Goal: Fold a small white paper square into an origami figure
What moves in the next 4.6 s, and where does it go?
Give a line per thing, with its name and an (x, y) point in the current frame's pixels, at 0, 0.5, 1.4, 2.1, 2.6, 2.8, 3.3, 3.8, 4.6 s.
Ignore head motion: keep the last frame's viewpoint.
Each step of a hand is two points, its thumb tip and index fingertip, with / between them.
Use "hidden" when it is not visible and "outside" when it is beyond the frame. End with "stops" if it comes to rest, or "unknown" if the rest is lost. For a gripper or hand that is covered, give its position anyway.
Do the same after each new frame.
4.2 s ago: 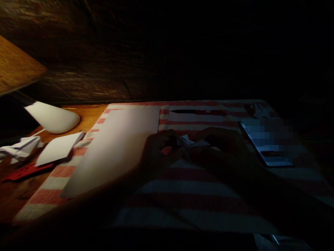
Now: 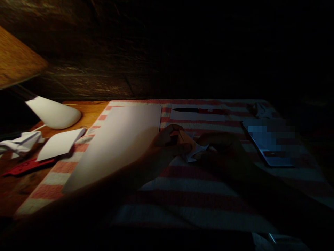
small white folded origami paper: (190, 146) (188, 139) (193, 132) (188, 130) (190, 129) stops
left hand: (192, 148)/(183, 134) (190, 140)/(183, 127) (192, 140)/(189, 141) (187, 139)/(177, 128) (188, 143)/(187, 137) (189, 143)/(187, 138) (189, 144)/(191, 136) (187, 144)/(190, 136) (186, 144)/(190, 138)
right hand: (191, 158)/(191, 155) (193, 149)/(194, 148) (194, 146)/(197, 143) (198, 141)/(197, 134) (198, 143)/(196, 133) (199, 144)/(196, 135) (199, 145)/(191, 134) (201, 144)/(192, 139) (200, 143)/(192, 135)

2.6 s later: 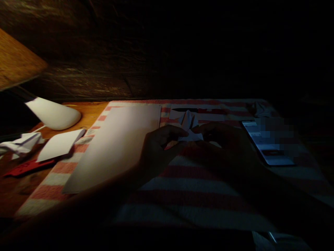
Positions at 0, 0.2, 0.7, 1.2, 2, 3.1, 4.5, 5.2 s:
small white folded origami paper: (189, 128) (190, 128) (189, 126) (191, 127) (190, 126) (189, 125) (189, 148) (190, 151)
left hand: (188, 143)/(187, 137) (188, 143)/(187, 138) (188, 143)/(190, 136) (186, 144)/(189, 136) (186, 144)/(189, 138) (184, 140)/(190, 132) (187, 139)/(189, 143) (185, 140)/(185, 148)
right hand: (198, 143)/(195, 133) (199, 144)/(196, 135) (198, 144)/(190, 134) (201, 144)/(191, 138) (199, 143)/(191, 135) (197, 141)/(193, 131) (194, 137)/(197, 145) (196, 139)/(199, 149)

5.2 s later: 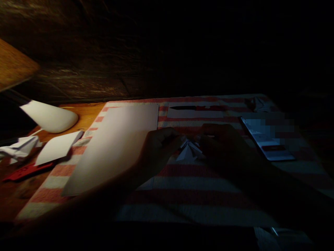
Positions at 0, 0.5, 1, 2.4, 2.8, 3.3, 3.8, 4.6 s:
small white folded origami paper: (188, 149) (189, 151) (190, 144) (189, 163) (188, 146) (190, 142) (191, 147) (189, 142)
left hand: (184, 138)/(183, 146) (184, 139)/(184, 148) (187, 144)/(189, 142) (186, 163)/(181, 175) (186, 152)/(190, 144) (185, 150)/(188, 153) (186, 151)/(191, 156) (187, 146)/(191, 144)
right hand: (195, 136)/(198, 147) (194, 137)/(199, 149) (197, 142)/(196, 146) (192, 166)/(188, 164) (200, 150)/(197, 148) (209, 158)/(196, 154) (206, 155)/(194, 156) (195, 143)/(194, 144)

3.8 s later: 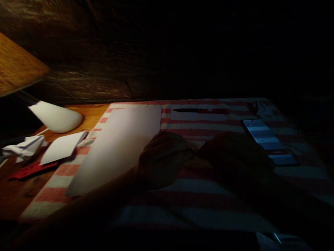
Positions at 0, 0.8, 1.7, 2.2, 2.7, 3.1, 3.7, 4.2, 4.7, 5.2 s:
small white folded origami paper: (194, 150) (192, 145) (188, 140) (190, 138) (193, 135) (192, 137) (192, 137) (194, 130) (193, 127) (194, 129)
left hand: (189, 153)/(194, 159) (190, 149)/(195, 147) (187, 146)/(184, 153) (189, 146)/(185, 152) (191, 145)/(186, 139) (190, 146)/(184, 134) (192, 149)/(183, 136) (189, 141)/(181, 133) (187, 138)/(179, 135) (187, 141)/(186, 137)
right hand: (209, 158)/(197, 158) (198, 146)/(197, 147) (193, 142)/(196, 139) (192, 153)/(196, 148) (193, 143)/(196, 143) (194, 144)/(202, 136) (192, 146)/(196, 149) (193, 139)/(194, 143) (194, 138)/(201, 133) (193, 138)/(196, 140)

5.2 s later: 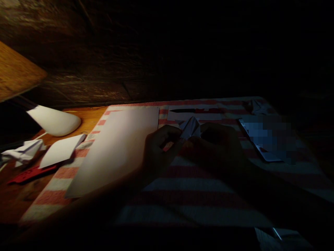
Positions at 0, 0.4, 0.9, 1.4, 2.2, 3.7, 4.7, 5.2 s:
small white folded origami paper: (190, 129) (187, 132) (187, 131) (190, 135) (191, 133) (183, 132) (185, 140) (187, 140)
left hand: (184, 140)/(183, 137) (185, 141)/(182, 140) (184, 142)/(181, 141) (187, 141)/(184, 140) (194, 145)/(189, 140) (184, 137)/(184, 137) (189, 143)/(189, 140) (184, 139)/(185, 140)
right hand: (189, 137)/(192, 139) (187, 141)/(189, 139) (187, 141)/(188, 140) (186, 140)/(190, 139) (191, 141)/(194, 142) (187, 145)/(189, 133) (189, 138)/(200, 144) (192, 133)/(200, 142)

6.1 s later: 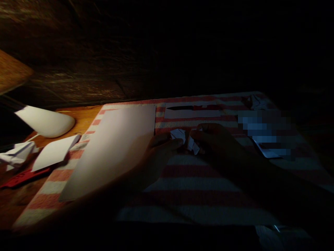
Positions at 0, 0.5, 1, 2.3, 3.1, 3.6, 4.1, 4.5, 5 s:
small white folded origami paper: (187, 140) (185, 138) (182, 136) (182, 134) (187, 136) (187, 145) (183, 141) (183, 146) (184, 147)
left hand: (184, 142)/(186, 142) (188, 141)/(188, 137) (181, 136)/(179, 139) (188, 144)/(182, 128) (178, 138)/(179, 129) (188, 148)/(183, 143) (184, 140)/(176, 141) (183, 139)/(181, 142) (189, 141)/(182, 147)
right hand: (188, 133)/(195, 140) (188, 133)/(196, 139) (188, 136)/(197, 138) (186, 144)/(188, 139) (191, 140)/(190, 137) (189, 150)/(187, 146) (190, 140)/(193, 137) (186, 143)/(189, 140) (186, 142)/(190, 140)

